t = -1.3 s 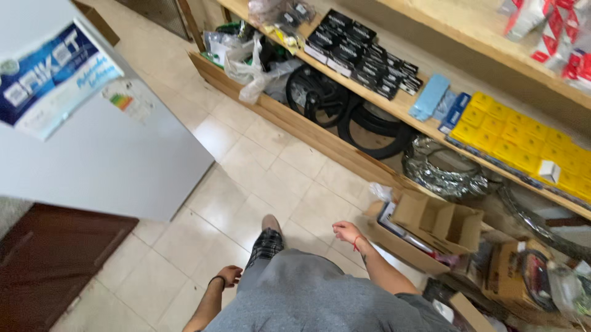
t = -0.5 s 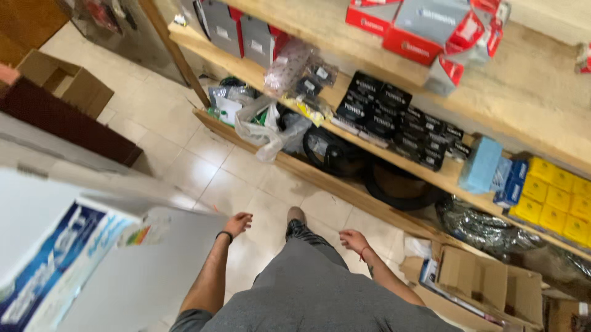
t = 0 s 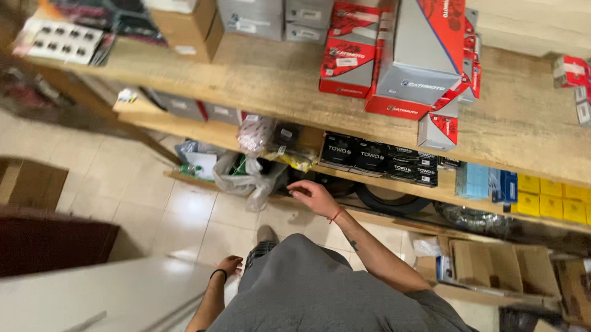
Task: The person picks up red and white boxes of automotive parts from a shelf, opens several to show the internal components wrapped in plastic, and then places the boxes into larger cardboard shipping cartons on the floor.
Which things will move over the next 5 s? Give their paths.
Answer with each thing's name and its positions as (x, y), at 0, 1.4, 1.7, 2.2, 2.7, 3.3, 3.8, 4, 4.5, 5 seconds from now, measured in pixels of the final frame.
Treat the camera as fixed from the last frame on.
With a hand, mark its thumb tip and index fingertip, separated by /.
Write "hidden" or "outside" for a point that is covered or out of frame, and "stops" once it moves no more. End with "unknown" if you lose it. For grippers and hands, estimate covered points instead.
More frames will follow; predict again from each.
red and grey Catimoto box with white sticker: (348, 66) (325, 102) (322, 103) (317, 125) (382, 202) outside outside outside outside outside
left hand: (250, 253)/(247, 254) (253, 193)/(254, 195) (245, 194)/(245, 196) (289, 192)/(295, 193) (358, 195)/(376, 192) outside/(480, 319) outside outside outside outside
right hand: (293, 194)/(287, 186) (292, 137)/(307, 96) (309, 121)/(308, 106) (292, 147)/(303, 133) (352, 219)/(358, 209) outside outside outside outside outside

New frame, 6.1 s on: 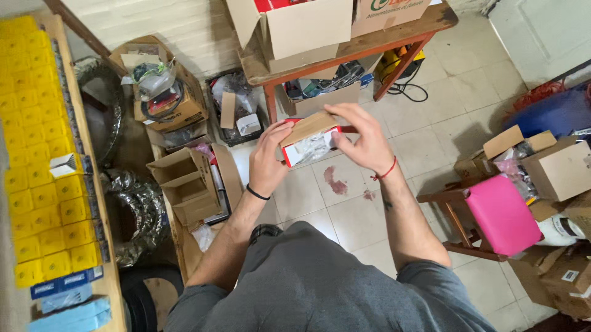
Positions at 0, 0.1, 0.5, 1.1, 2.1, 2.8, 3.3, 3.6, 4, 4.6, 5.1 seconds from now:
red and grey Catimoto box with white sticker: (310, 141) (314, 131) (309, 83) (307, 37) (334, 8) (330, 3) (320, 11) outside outside outside outside
round metal part in clear plastic wrap: (310, 148) (315, 137) (313, 91) (312, 43) (339, 10) (333, 8) (321, 14) outside outside outside (304, 3)
left hand: (297, 148)/(291, 129) (298, 138)/(294, 117) (289, 91)/(298, 70) (288, 50)/(296, 25) (335, 20)/outside outside outside outside outside outside outside
right hand: (330, 134)/(326, 109) (325, 133)/(326, 97) (325, 84)/(313, 55) (327, 41)/(320, 5) (342, 30)/outside (332, 29)/outside (326, 24)/outside (328, 18)/outside (328, 23)/outside outside outside

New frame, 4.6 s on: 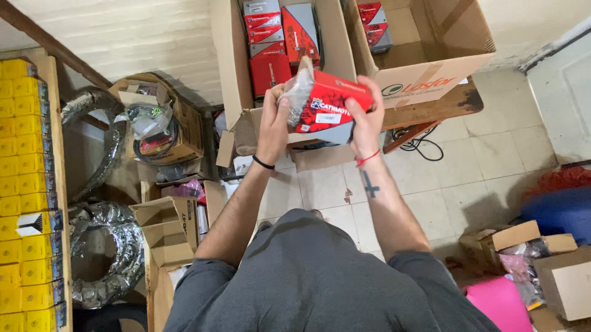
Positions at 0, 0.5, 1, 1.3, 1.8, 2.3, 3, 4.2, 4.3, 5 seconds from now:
red and grey Catimoto box with white sticker: (331, 106) (316, 103) (303, 98) (316, 89) (376, 60) (323, 98) (321, 90) (310, 109) (314, 110) (316, 109)
round metal part in clear plastic wrap: (298, 97) (287, 120) (272, 122) (281, 117) (283, 118) (268, 100) (290, 118) (293, 105) stops
left hand: (284, 100)/(289, 98) (290, 111)/(299, 102) (276, 113)/(275, 101) (276, 113)/(270, 101) (278, 120)/(274, 112) (273, 115)/(257, 97) (288, 130)/(295, 123) (289, 102)/(277, 65) (296, 109)/(289, 82) (295, 126)/(290, 74)
right hand: (348, 100)/(361, 78) (305, 89)/(316, 61) (305, 110)/(321, 55) (322, 94)/(336, 53) (387, 63)/(404, 45) (342, 102)/(331, 105) (334, 100)/(315, 100) (320, 118)/(311, 107) (324, 118)/(315, 107) (329, 114)/(315, 103)

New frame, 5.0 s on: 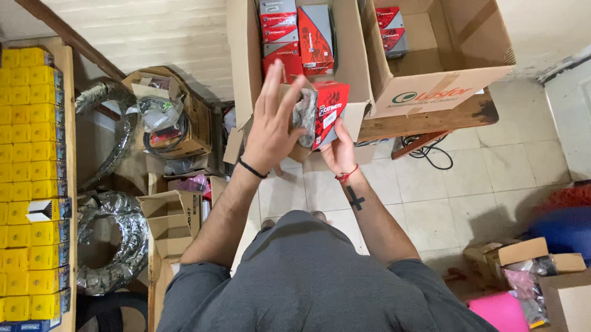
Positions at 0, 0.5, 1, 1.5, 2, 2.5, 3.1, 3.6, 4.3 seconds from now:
left hand: (304, 131)/(302, 79) (309, 163)/(321, 119) (313, 160)/(317, 119) (309, 134)/(315, 120) (299, 127)/(311, 99) (318, 128)/(282, 78) (302, 119)/(281, 80) (294, 116)/(283, 83) (299, 110)/(292, 73)
right hand: (339, 119)/(326, 107) (341, 109)/(325, 110) (341, 108)/(322, 109) (338, 108)/(321, 111) (337, 112)/(325, 107) (336, 113)/(329, 105) (335, 113)/(330, 104) (337, 117)/(338, 100) (346, 111)/(355, 92)

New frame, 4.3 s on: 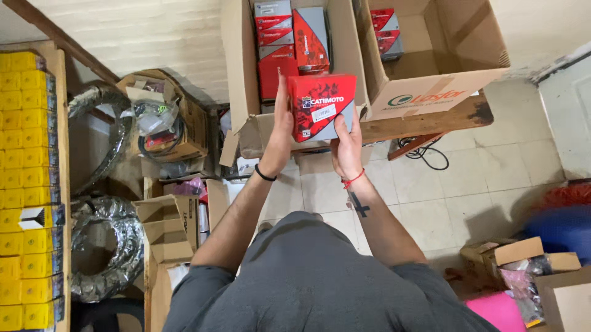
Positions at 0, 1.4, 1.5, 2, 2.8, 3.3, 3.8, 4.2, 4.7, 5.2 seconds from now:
red and grey Catimoto box with white sticker: (322, 108) (305, 25) (309, 32) (325, 78) (323, 93) (323, 98) (318, 86) stops
left hand: (292, 116)/(285, 78) (313, 60)/outside (316, 68)/(299, 6) (323, 104)/(333, 60) (323, 114)/(328, 88) (322, 112)/(326, 91) (300, 19)/(299, 4) (192, 139)/(190, 144) (305, 270)/(307, 267) (296, 317)/(299, 315)
right hand: (340, 115)/(350, 96) (379, 46)/(374, 39) (373, 59)/(370, 52) (368, 65)/(364, 55) (372, 62)/(366, 55) (372, 63)/(367, 54) (362, 71)/(363, 55) (356, 77)/(355, 64) (296, 176)/(289, 179) (282, 252)/(281, 251)

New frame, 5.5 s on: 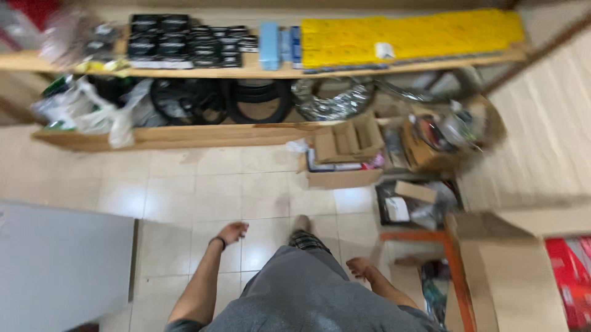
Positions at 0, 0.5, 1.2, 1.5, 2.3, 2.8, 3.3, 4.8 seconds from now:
left hand: (252, 222)/(257, 222) (200, 213)/(202, 215) (125, 194)/(129, 198) (84, 152)/(89, 153) (72, 155)/(79, 159) (57, 116)/(65, 121) (74, 115)/(82, 119) (78, 113)/(84, 118)
right hand: (344, 261)/(346, 264) (293, 189)/(294, 189) (166, 144)/(165, 144) (112, 122)/(110, 122) outside outside outside outside

